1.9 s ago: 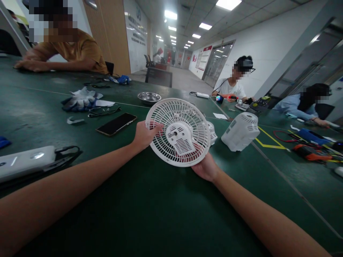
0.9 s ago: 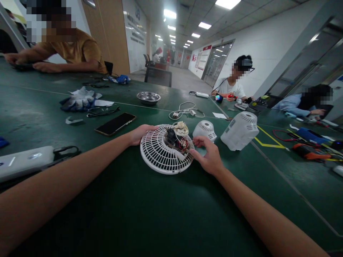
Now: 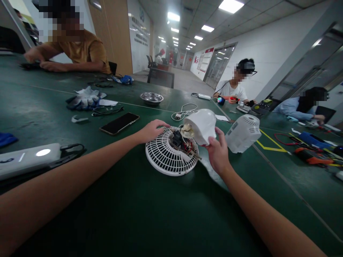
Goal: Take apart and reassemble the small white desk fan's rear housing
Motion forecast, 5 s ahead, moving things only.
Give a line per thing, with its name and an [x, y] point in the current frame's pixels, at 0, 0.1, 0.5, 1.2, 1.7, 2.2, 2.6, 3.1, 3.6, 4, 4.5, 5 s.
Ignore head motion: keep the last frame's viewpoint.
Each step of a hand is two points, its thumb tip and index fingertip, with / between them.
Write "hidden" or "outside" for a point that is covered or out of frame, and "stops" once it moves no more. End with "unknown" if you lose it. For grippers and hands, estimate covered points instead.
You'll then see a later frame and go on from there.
white round fan grille with motor: [172, 151] [171, 152] [170, 156] [170, 160] [170, 159] [175, 154] [175, 155] [175, 155] [177, 152] [177, 148] [183, 134] [182, 137]
white vented motor housing: [201, 126] [191, 130] [185, 136] [185, 139] [186, 139] [186, 139] [187, 139] [186, 141] [191, 138] [192, 134] [195, 138] [196, 141]
left hand: [165, 131]/[170, 128] [166, 133]/[172, 131] [170, 140]/[177, 135] [177, 149]/[179, 137] [177, 149]/[179, 135] [179, 161]/[184, 117] [182, 160]/[187, 119] [176, 164]/[186, 120] [184, 150]/[187, 120] [162, 122]/[165, 124] [169, 125]/[169, 126] [170, 127]/[168, 129]
right hand: [207, 136]/[210, 128] [197, 143]/[206, 128] [190, 152]/[197, 132] [189, 153]/[193, 130] [186, 153]/[193, 129] [189, 159]/[196, 129] [191, 160]/[195, 130] [191, 160]/[192, 132] [191, 154]/[201, 126] [193, 151]/[202, 127] [202, 139]/[190, 141] [199, 139]/[189, 142]

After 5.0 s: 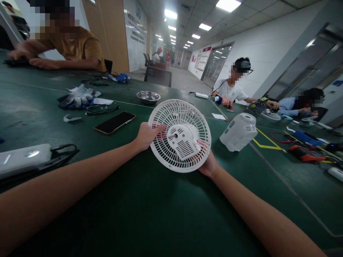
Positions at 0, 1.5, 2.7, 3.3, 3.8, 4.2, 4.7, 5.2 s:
white round fan grille with motor: [180, 136] [169, 130] [169, 129] [170, 129] [170, 130] [171, 131] [174, 130] [177, 142]
white vented motor housing: [193, 140] [216, 136] [232, 138] stops
white vented motor housing: [245, 127] [243, 126] [254, 120] [257, 118] [212, 126] [206, 132] [208, 130] [208, 130]
white vented motor housing: [232, 139] [234, 137] [242, 130] [242, 130] [246, 127] stops
left hand: [167, 125]/[165, 128] [158, 123]/[156, 124] [158, 123]/[156, 123] [158, 123]/[157, 123] [158, 123]/[156, 123] [158, 123]/[157, 123] [158, 120]/[157, 123] [150, 112]/[163, 127]
right hand: [197, 137]/[186, 141] [229, 136]/[245, 134] [238, 131]/[254, 129] [244, 129]/[266, 122] [210, 135]/[221, 129] [202, 142]/[212, 138] [193, 137]/[184, 135] [194, 144]/[206, 129]

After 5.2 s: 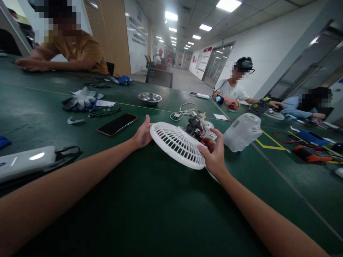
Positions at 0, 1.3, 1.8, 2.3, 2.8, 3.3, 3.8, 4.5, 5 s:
white round fan grille with motor: [179, 143] [174, 149] [173, 150] [172, 160] [172, 159] [172, 159] [176, 156] stops
white vented motor housing: [210, 129] [207, 130] [191, 129] [188, 139] stops
left hand: [152, 113]/[164, 128] [165, 129]/[168, 132] [167, 126]/[168, 124] [178, 151]/[178, 139] [178, 149]/[180, 139] [178, 149]/[179, 140] [180, 154]/[185, 122] [181, 159]/[186, 121] [177, 163]/[184, 122]
right hand: [196, 145]/[207, 130] [209, 134]/[217, 130] [193, 145]/[206, 125] [191, 155]/[197, 129] [189, 151]/[196, 125] [188, 151]/[195, 124] [188, 156]/[194, 128] [191, 159]/[192, 129] [190, 162]/[191, 131]

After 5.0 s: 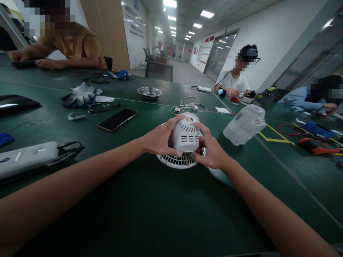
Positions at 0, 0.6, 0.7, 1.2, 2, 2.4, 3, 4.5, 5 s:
white round fan grille with motor: [177, 149] [177, 147] [178, 145] [181, 131] [181, 131] [174, 127] stops
white vented motor housing: [236, 131] [236, 131] [236, 131] [236, 131] [236, 131] [236, 131] [240, 129] [245, 121] [247, 122]
white vented motor housing: [186, 132] [189, 132] [191, 129] [201, 118] [200, 129] [217, 129] [216, 131] [233, 132] [235, 132]
white vented motor housing: [252, 119] [252, 119] [252, 119] [252, 119] [252, 119] [252, 119] [249, 118] [258, 111] [261, 111]
left hand: [178, 157]/[184, 115] [182, 153]/[184, 115] [178, 136]/[179, 115] [155, 112]/[162, 110] [167, 120]/[164, 123] [161, 119]/[159, 121] stops
right hand: [191, 155]/[191, 124] [184, 150]/[195, 121] [192, 145]/[200, 117] [198, 135]/[213, 116] [204, 129]/[207, 122] [215, 136]/[222, 122] [234, 130]/[254, 124] [242, 124]/[261, 119] [249, 123]/[264, 118]

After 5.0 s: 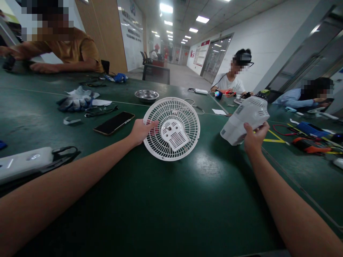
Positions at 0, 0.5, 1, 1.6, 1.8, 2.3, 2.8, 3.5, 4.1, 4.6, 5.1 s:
white round fan grille with motor: [171, 129] [171, 129] [172, 129] [172, 130] [172, 129] [175, 130] [174, 142] [172, 145] [172, 147] [171, 154] [170, 158]
white vented motor housing: [255, 113] [255, 113] [260, 109] [208, 127] [206, 128] [204, 126] [204, 126] [202, 128] [180, 126] [181, 133] [181, 135]
right hand: [244, 124]/[258, 119] [246, 123]/[262, 118] [246, 123]/[270, 115] [203, 136]/[213, 131] [202, 137]/[212, 130] [190, 136]/[179, 135] [189, 144]/[199, 125] [203, 136]/[211, 124] [186, 144]/[199, 121] [189, 149]/[194, 123] [187, 147]/[190, 126]

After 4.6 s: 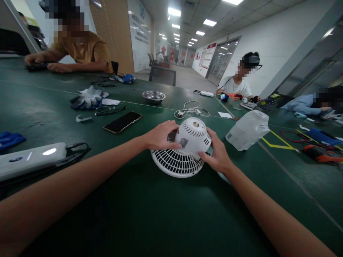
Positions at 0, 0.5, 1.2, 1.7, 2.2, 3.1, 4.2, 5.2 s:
white round fan grille with motor: [177, 156] [177, 159] [177, 158] [179, 154] [180, 155] [179, 154] [184, 138] [177, 129]
white vented motor housing: [193, 136] [193, 137] [191, 137] [194, 139] [193, 139] [190, 141] [208, 124] [223, 134]
left hand: [182, 146]/[182, 133] [183, 149]/[182, 137] [183, 148]/[181, 139] [180, 145]/[185, 130] [183, 159]/[190, 119] [176, 162]/[187, 125] [162, 118]/[168, 116] [166, 125]/[164, 125]
right hand: [196, 151]/[201, 126] [194, 149]/[198, 129] [192, 149]/[197, 127] [191, 156]/[201, 124] [194, 159]/[198, 128] [192, 161]/[191, 130] [204, 139]/[212, 124] [220, 140]/[228, 126]

